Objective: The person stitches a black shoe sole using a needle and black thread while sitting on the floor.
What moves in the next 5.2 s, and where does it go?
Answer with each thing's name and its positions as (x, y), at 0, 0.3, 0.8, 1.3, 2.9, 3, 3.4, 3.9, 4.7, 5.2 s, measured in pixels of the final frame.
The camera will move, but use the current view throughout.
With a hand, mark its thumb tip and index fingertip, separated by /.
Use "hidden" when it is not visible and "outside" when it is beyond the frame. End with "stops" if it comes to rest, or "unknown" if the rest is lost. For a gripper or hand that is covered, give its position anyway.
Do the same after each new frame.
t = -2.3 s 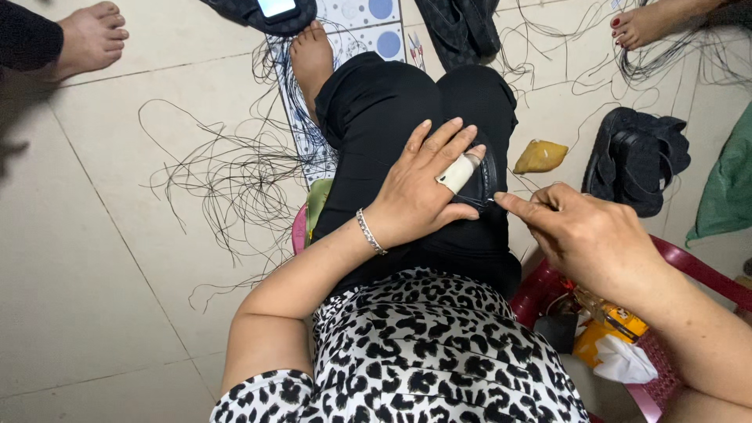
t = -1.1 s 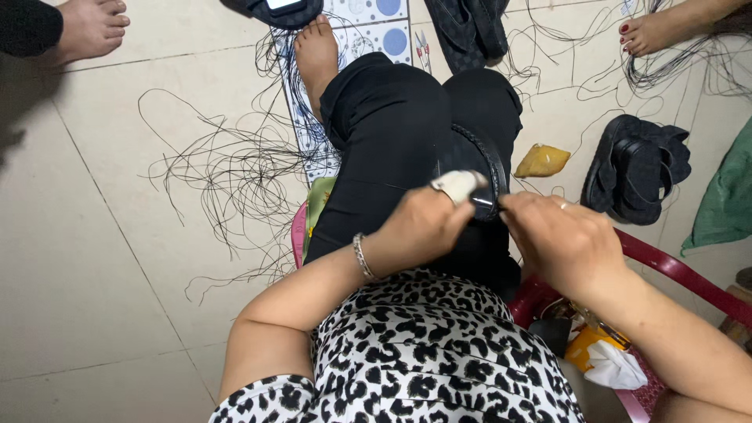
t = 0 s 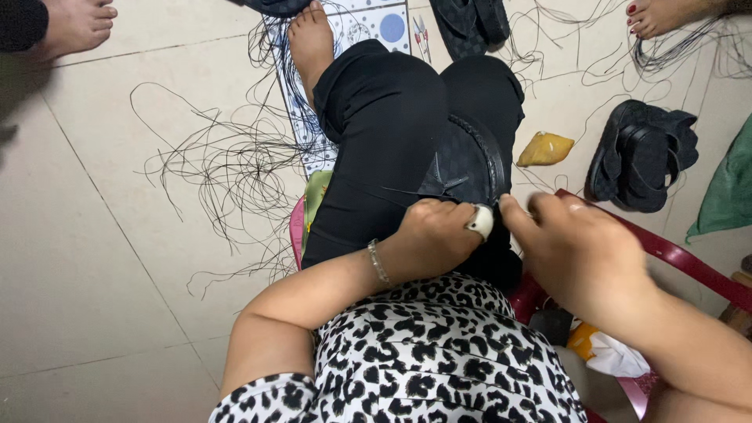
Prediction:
black sandal with stitched edge: (470, 162) (478, 163) (471, 165) (474, 165) (465, 178) (465, 178) (465, 178) (465, 178) (490, 175) (480, 168)
stitching awl needle: (503, 203) (504, 201) (606, 232) (573, 235) hidden hidden (552, 230) (599, 231) (514, 207) (509, 207)
black stitching thread: (409, 193) (484, 199) (548, 220) (519, 224) (462, 212) (462, 220) (319, 161) (391, 179) hidden hidden
left hand: (480, 224)/(463, 239) (466, 226)/(481, 208) (449, 176)/(456, 156) (461, 176)/(468, 163) (422, 230)/(391, 236) (420, 240)/(412, 248) (256, 111)/(308, 106) (491, 224)/(479, 200) (490, 227)/(493, 153) (485, 220)/(477, 182)
right hand: (540, 228)/(510, 199) (512, 209)/(511, 191) (606, 236)/(603, 197) (546, 243)/(541, 222) unknown

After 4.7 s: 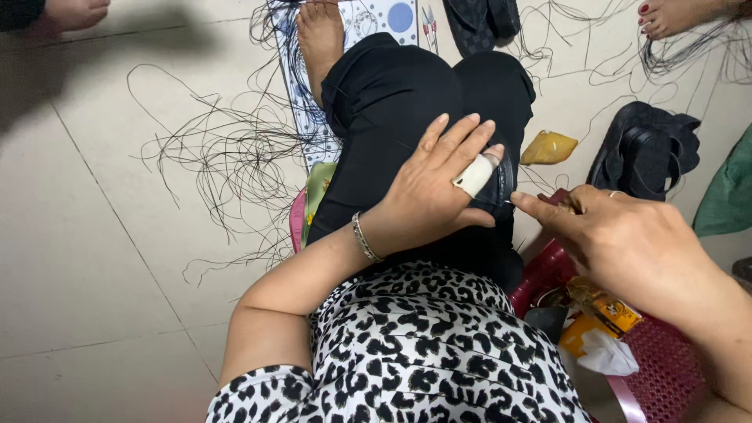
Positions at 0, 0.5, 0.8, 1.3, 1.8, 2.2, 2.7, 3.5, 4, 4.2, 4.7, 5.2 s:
black sandal with stitched edge: (496, 170) (487, 162) (484, 160) (483, 172) (492, 171) (489, 163) (481, 157) (470, 161) stops
stitching awl needle: (518, 203) (514, 203) (513, 204) (587, 220) (523, 202) (503, 194) (512, 200) (575, 192) (610, 188) (550, 230) (590, 226) (508, 199)
black stitching thread: hidden hidden (381, 166) (534, 198) (478, 192) (440, 188) (399, 184) (478, 215) (537, 184) (349, 166) (398, 175) (406, 179)
left hand: (493, 223)/(500, 147) (489, 215)/(483, 176) (475, 202)/(470, 209) (469, 179)/(482, 155) (492, 218)/(491, 155) (483, 202)/(475, 170) (475, 203)/(460, 219) (477, 227)/(481, 224) (434, 217)/(462, 199) (313, 132)/(365, 123) (497, 220)/(493, 181) (334, 129)/(318, 112)
right hand: (566, 235)/(523, 197) (520, 218)/(534, 203) (525, 205)/(523, 201) (597, 218)/(577, 195) (559, 229)/(518, 194) (514, 208)/(524, 201) (548, 222)/(522, 193) (504, 219)/(485, 229) (596, 165)/(609, 136) (509, 226)/(502, 224) (547, 197)/(542, 207) (548, 223)/(509, 191)

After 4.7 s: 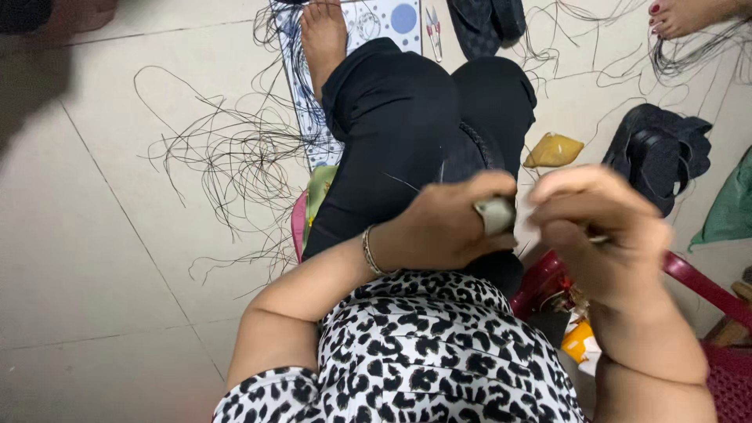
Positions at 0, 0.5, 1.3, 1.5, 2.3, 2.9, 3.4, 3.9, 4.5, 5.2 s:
black sandal with stitched edge: (472, 156) (472, 156) (487, 171) (481, 164) (476, 168) (475, 179) (484, 180) (490, 204) (479, 169) (479, 169)
stitching awl needle: (597, 237) (513, 206) (522, 197) (520, 199) (506, 201) (644, 239) (593, 206) (556, 281) outside (547, 158)
black stitching thread: (402, 182) (410, 186) hidden hidden (406, 188) (544, 221) (525, 223) (509, 241) (522, 181) (385, 155)
left hand: (502, 228)/(497, 189) (337, 135)/(322, 118) (496, 230)/(489, 158) (465, 210)/(462, 216) (449, 281)/(455, 273) (449, 190)/(440, 190) (484, 204)/(489, 160) (462, 180)/(469, 175) (412, 227)/(391, 234) (256, 57)/(299, 69)
right hand: (552, 207)/(547, 218) (554, 231)/(515, 199) (522, 212)/(534, 188) (528, 215)/(527, 183) (519, 214)/(520, 202) (627, 250)/(620, 186) (562, 209)/(554, 221) (522, 266)/(512, 282) outside (529, 156)/(510, 203)

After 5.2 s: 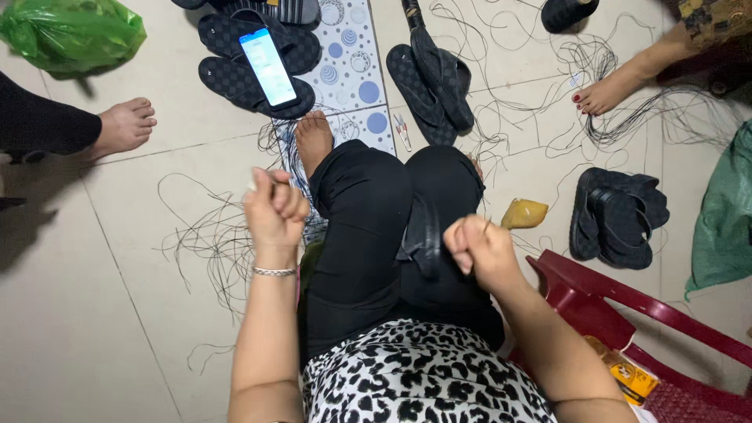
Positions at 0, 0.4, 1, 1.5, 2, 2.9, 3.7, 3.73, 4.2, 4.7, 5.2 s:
black sandal with stitched edge: (422, 235) (422, 235) (432, 243) (441, 235) (442, 229) (442, 226) (441, 235) (441, 235) (444, 253) (441, 246) (435, 241)
stitching awl needle: (484, 230) (474, 296) (503, 276) (535, 282) (477, 299) (462, 285) (467, 287) (466, 286) (554, 321) (518, 346) hidden
black stitching thread: (358, 237) (427, 275) (332, 274) (344, 252) hidden hidden (462, 296) (459, 294) (518, 313) (464, 318) (491, 296)
left hand: (255, 171)/(288, 177) (439, 278)/(438, 270) (240, 270)/(262, 286) (267, 260)/(247, 256) (460, 318)/(461, 255) (458, 308)/(465, 247) (446, 331)/(447, 328) (444, 317)/(445, 316) (434, 283)/(437, 261) (430, 278)/(430, 265) (397, 320)/(379, 326)
right hand: (469, 230)/(464, 269) (436, 277)/(434, 271) (481, 261)/(480, 239) (511, 264)/(533, 232) (499, 313)/(479, 296) (470, 293)/(468, 279) (473, 298)/(469, 282) (473, 298)/(469, 281) (549, 334)/(535, 299) (490, 340)/(474, 341) unknown

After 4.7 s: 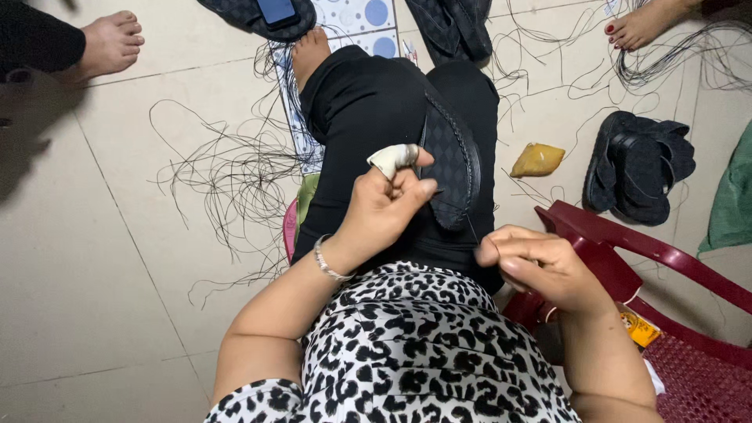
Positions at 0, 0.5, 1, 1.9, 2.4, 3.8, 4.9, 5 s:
black sandal with stitched edge: (451, 155) (445, 152) (445, 152) (445, 152) (449, 134) (438, 133) stops
stitching awl needle: (529, 261) hidden hidden (484, 205) (481, 199) (478, 199) (520, 242) (511, 239)
black stitching thread: (472, 230) (503, 211) (373, 171) (382, 188) (358, 178) (443, 190) (467, 219) (452, 213)
left hand: (437, 186)/(438, 172) (399, 236)/(379, 244) (243, 90)/(286, 106) (309, 136)/(294, 121) (466, 216)/(467, 147) (429, 201)/(436, 194) (418, 169)/(423, 152) (426, 181)/(428, 160)

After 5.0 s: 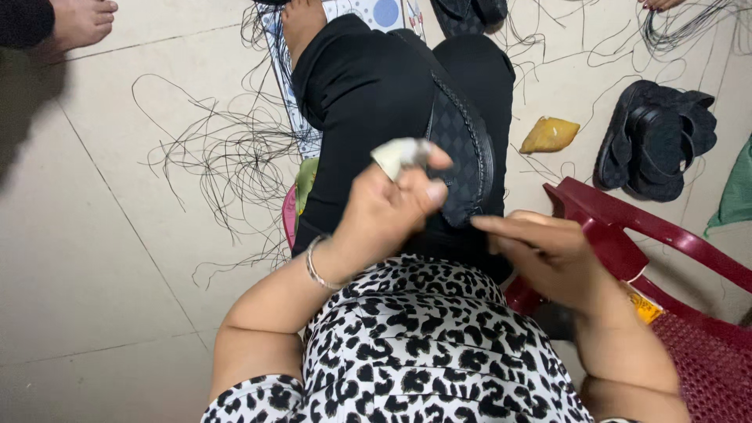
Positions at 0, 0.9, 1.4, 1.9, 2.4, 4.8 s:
stitching awl needle: (535, 250) (546, 244) (585, 230) (496, 204) (500, 201) (532, 208)
black stitching thread: (470, 221) (375, 168) (360, 164) (411, 185) (361, 176) (388, 169)
left hand: (442, 186)/(444, 160) (224, 94)/(274, 96) (471, 219)/(456, 195) (336, 141)/(324, 110) (483, 220)/(482, 151) (319, 105)/(342, 113)
right hand: (494, 242)/(475, 228) (516, 232)/(501, 244) (542, 224)/(532, 207) (523, 219)/(499, 198) (512, 208)/(509, 196) (535, 167)/(525, 200)

